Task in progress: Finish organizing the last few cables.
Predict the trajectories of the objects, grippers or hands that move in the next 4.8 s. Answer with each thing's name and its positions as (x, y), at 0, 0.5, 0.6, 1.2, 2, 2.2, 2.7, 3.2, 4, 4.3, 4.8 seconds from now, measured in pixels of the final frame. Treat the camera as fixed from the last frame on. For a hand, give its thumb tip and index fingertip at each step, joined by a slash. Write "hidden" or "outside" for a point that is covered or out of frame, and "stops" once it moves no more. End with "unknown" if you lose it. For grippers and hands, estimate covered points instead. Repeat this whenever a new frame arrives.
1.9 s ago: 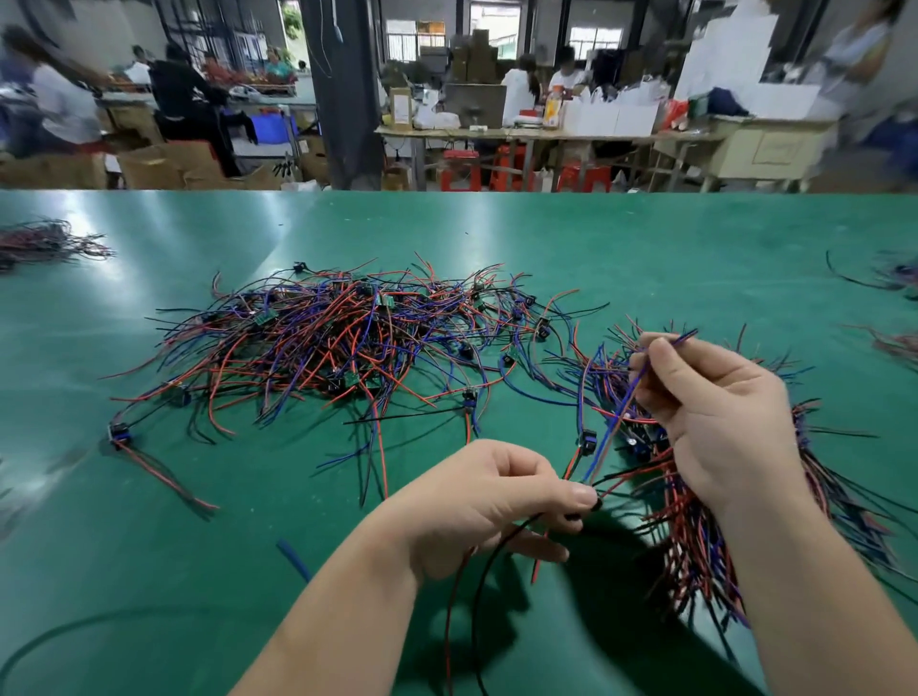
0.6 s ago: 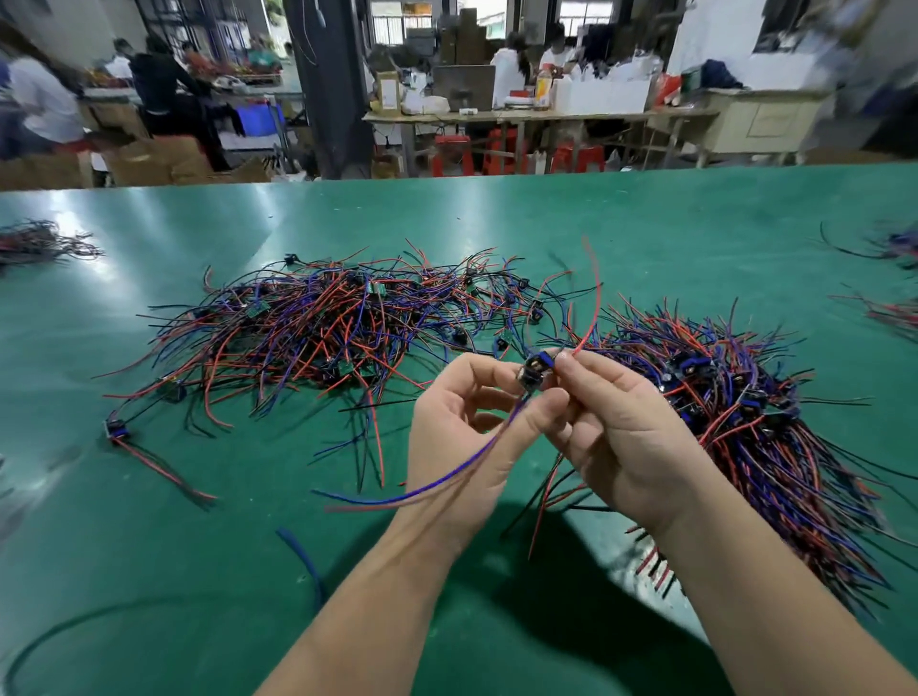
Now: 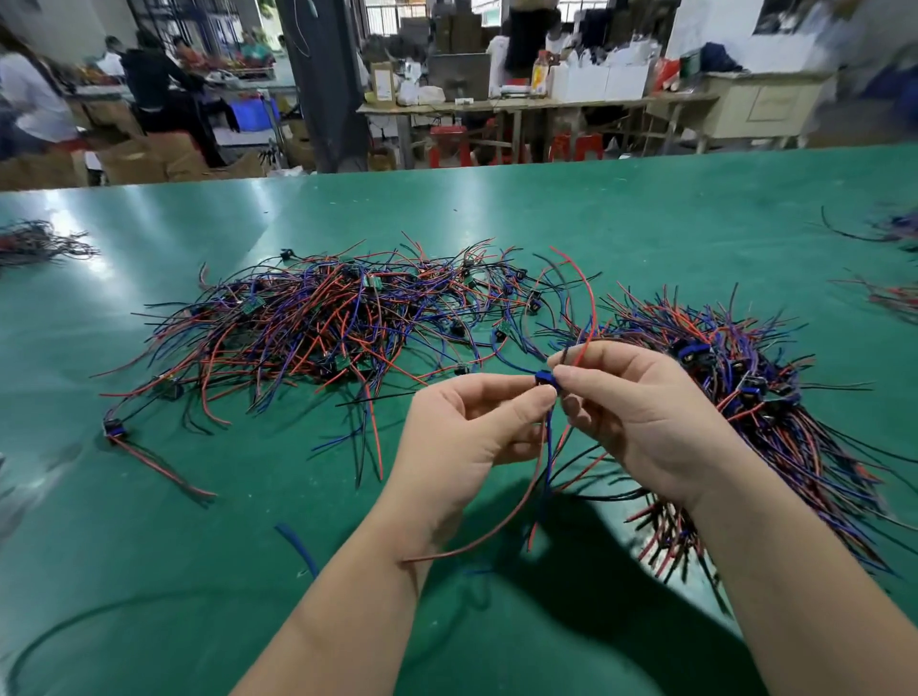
red, blue and black cable with small module: (546, 380) (569, 460) (572, 489) (537, 394) hidden hidden hidden hidden hidden hidden hidden
red, blue and black cable with small module: (462, 372) (462, 372) (462, 372) (462, 372) (454, 392) (465, 400) (465, 412) (536, 373) (551, 368) (538, 389) (558, 407)
left hand: (555, 403)/(560, 394) (578, 493)/(569, 489) (578, 516)/(571, 515) (543, 414)/(556, 396) (442, 430)/(455, 420) (439, 433)/(445, 409) (444, 424)/(436, 423) (516, 401)/(516, 399) (529, 373)/(533, 368) (528, 378)/(525, 343) (560, 403)/(528, 305)
right hand: (557, 378)/(551, 369) (624, 312)/(637, 328) (650, 304)/(663, 320) (518, 403)/(528, 385) (710, 330)/(701, 307) (671, 319)/(654, 305) (582, 359)/(562, 350) (542, 366)/(538, 353) (566, 357)/(559, 360) (543, 371)/(544, 378) (544, 368)/(537, 390)

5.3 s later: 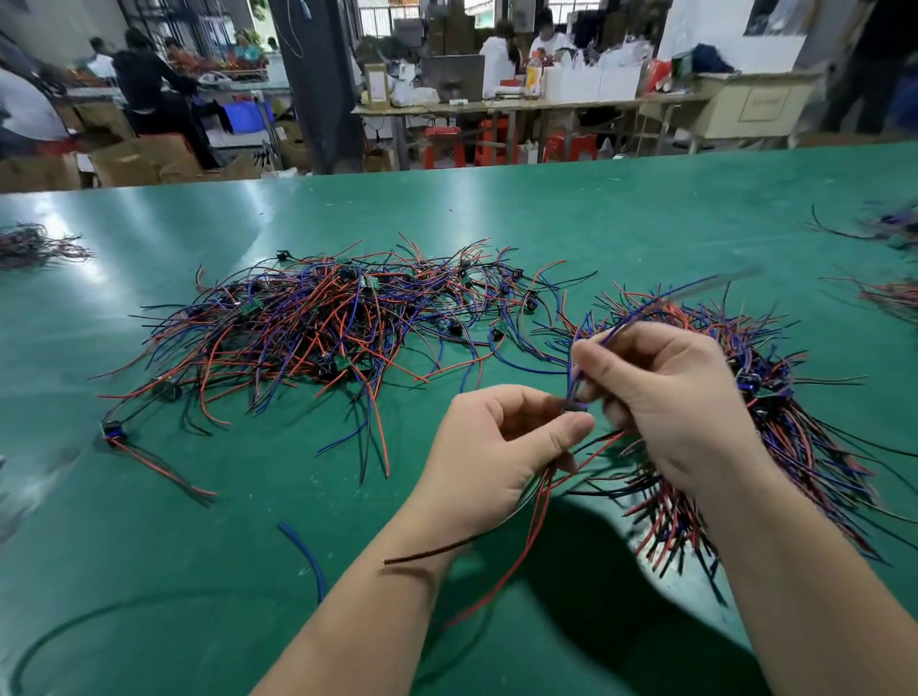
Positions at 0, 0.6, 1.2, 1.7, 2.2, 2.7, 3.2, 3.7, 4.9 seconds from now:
red, blue and black cable with small module: (574, 410) (595, 488) (527, 374) (583, 370) (600, 467) (507, 388) (537, 356) hidden hidden
red, blue and black cable with small module: hidden hidden hidden hidden hidden (367, 386) (367, 386) (366, 394) (515, 405)
left hand: (589, 425)/(579, 421) (605, 488)/(632, 480) (566, 395)/(523, 370) (543, 406)/(572, 376) (603, 485)/(608, 472) (514, 369)/(516, 372) (521, 371)/(530, 377) (389, 414)/(399, 405) (516, 346)/(540, 400)
right hand: (577, 346)/(581, 363) (711, 263)/(682, 303) (563, 373)/(533, 359) (586, 347)/(572, 317) (621, 318)/(613, 328) (722, 282)/(606, 318) (535, 382)/(533, 344) (679, 318)/(697, 267) (520, 419)/(509, 403)

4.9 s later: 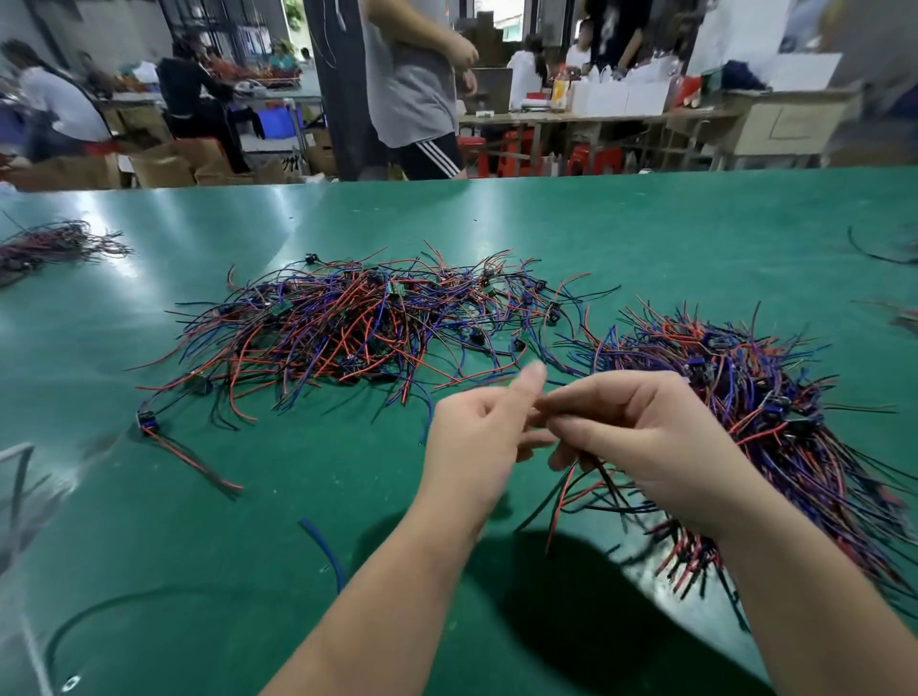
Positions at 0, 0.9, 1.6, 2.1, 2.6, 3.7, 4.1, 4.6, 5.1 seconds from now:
red, blue and black cable with small module: (545, 416) (569, 428) (576, 441) (581, 479) (536, 507) (581, 409) (581, 426) (574, 438) (616, 336)
left hand: (543, 357)/(565, 412) (560, 414)/(599, 434) (584, 423)/(602, 441) (592, 509)/(583, 516) (566, 480)/(582, 464) (608, 432)/(567, 412) (585, 447)/(573, 437) (589, 468)/(576, 447) (483, 337)/(505, 365)
right hand: (545, 430)/(535, 414) (580, 388)/(556, 407) (575, 402)/(576, 397) (626, 358)/(628, 354) (656, 323)/(615, 347) (570, 379)/(550, 385) (561, 387)/(563, 414) (744, 288)/(695, 301) (595, 362)/(608, 316)

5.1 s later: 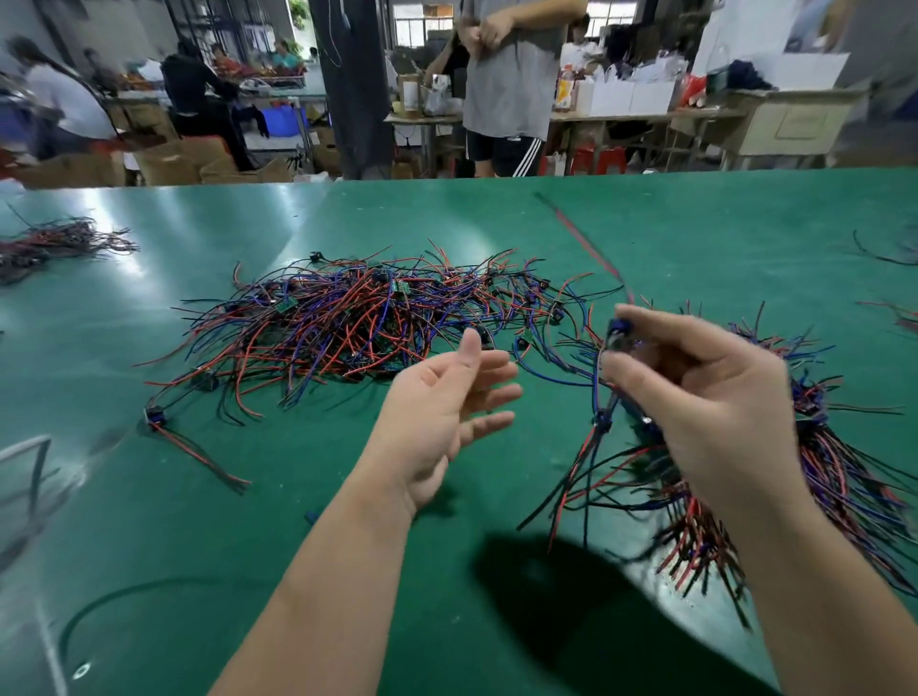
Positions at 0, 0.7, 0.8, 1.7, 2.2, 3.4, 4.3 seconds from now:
red, blue and black cable with small module: hidden hidden (403, 374) (575, 330) (513, 332) (615, 507) (614, 374)
left hand: (487, 335)/(509, 363) (389, 387)/(391, 382) (403, 374)/(411, 374) (533, 370)/(570, 410) (502, 337)/(518, 336) (623, 513)/(611, 526) (605, 409)/(604, 378)
right hand: (598, 360)/(612, 315) (664, 350)/(677, 300) (667, 347)/(671, 304) (598, 393)/(575, 353) (529, 452)/(489, 431) (702, 311)/(711, 326) (619, 344)/(598, 355)

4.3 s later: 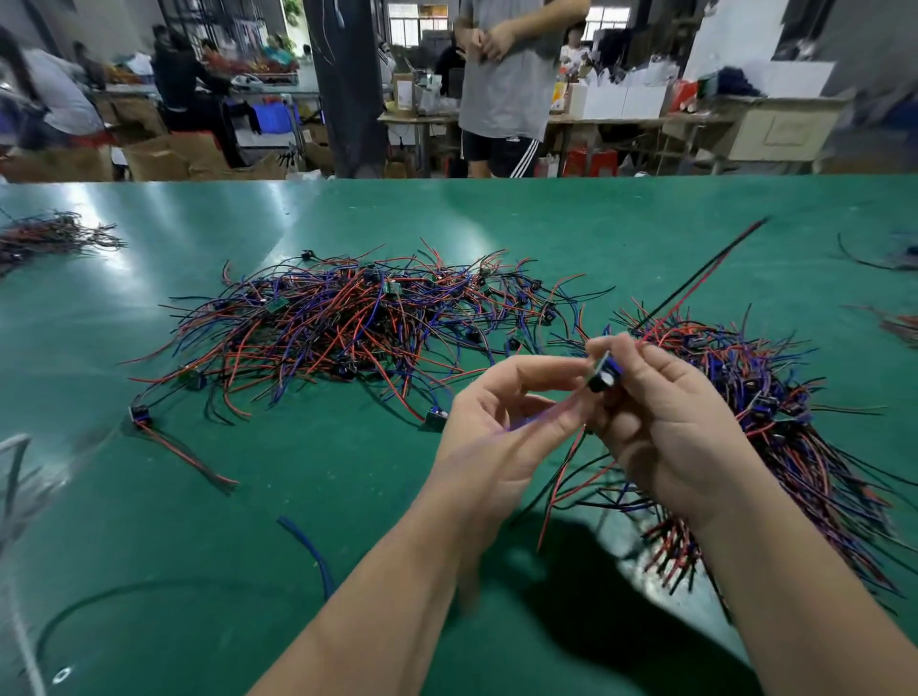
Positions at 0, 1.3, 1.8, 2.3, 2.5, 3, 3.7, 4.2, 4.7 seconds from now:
red, blue and black cable with small module: (604, 373) (540, 390) hidden hidden hidden hidden hidden hidden hidden
red, blue and black cable with small module: (436, 418) hidden (458, 426) (557, 402) (576, 395) (591, 425) (583, 428) (584, 423) (610, 512)
left hand: (595, 407)/(594, 377) (543, 391)/(550, 426) (458, 413)/(447, 390) (550, 415)/(560, 382) (602, 410)/(580, 386) (592, 432)/(595, 426) (576, 422)/(593, 432) (592, 438)/(589, 424) (611, 547)/(612, 512)
right hand: (610, 343)/(588, 354) (528, 420)/(538, 382) (697, 318)/(714, 282) (559, 387)/(553, 379) (575, 375)/(579, 371) (591, 360)/(597, 376) (594, 372)/(583, 354) (584, 384)/(574, 373) (712, 304)/(698, 316)

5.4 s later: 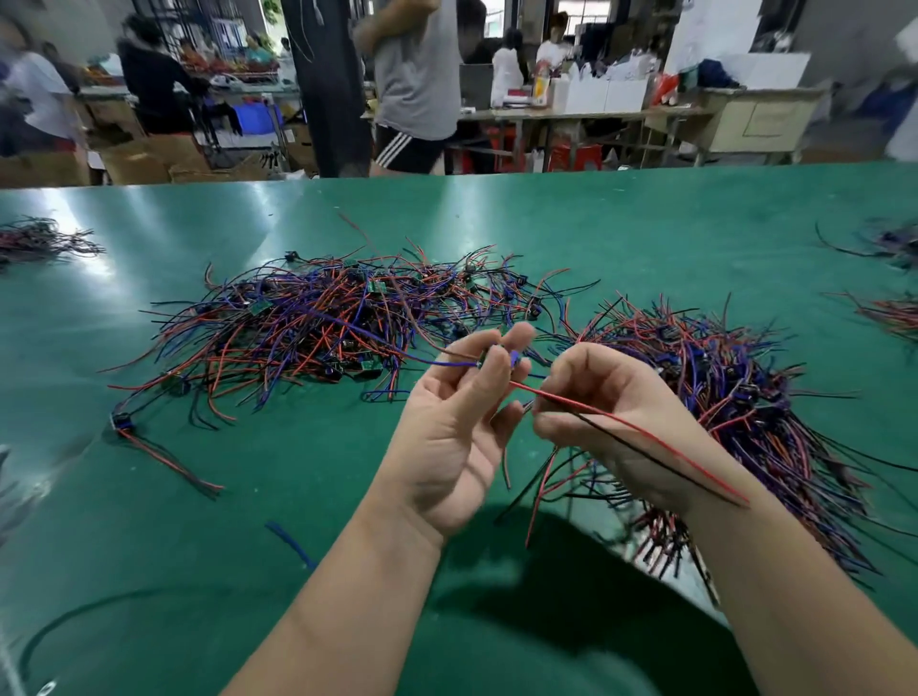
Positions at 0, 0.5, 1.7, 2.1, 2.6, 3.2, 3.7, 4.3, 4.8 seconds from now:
red, blue and black cable with small module: (499, 359) (572, 369) (562, 471) (525, 402) (683, 342) hidden hidden hidden hidden
red, blue and black cable with small module: hidden hidden (393, 385) (393, 385) (393, 385) (399, 380) (414, 376) (403, 390) (576, 332)
left hand: (513, 368)/(501, 332) (549, 404)/(565, 369) (571, 462)/(583, 452) (523, 382)/(529, 383) (445, 410)/(424, 391) (436, 416)/(406, 400) (442, 388)/(439, 382) (439, 405)/(403, 388) (546, 396)/(562, 382)
right hand: (527, 436)/(551, 396) (589, 354)/(581, 348) (697, 304)/(656, 305) (497, 417)/(512, 380) (671, 324)/(696, 288) (649, 331)/(650, 296) (643, 333)/(639, 304) (597, 354)/(582, 344) (586, 337)/(550, 345)

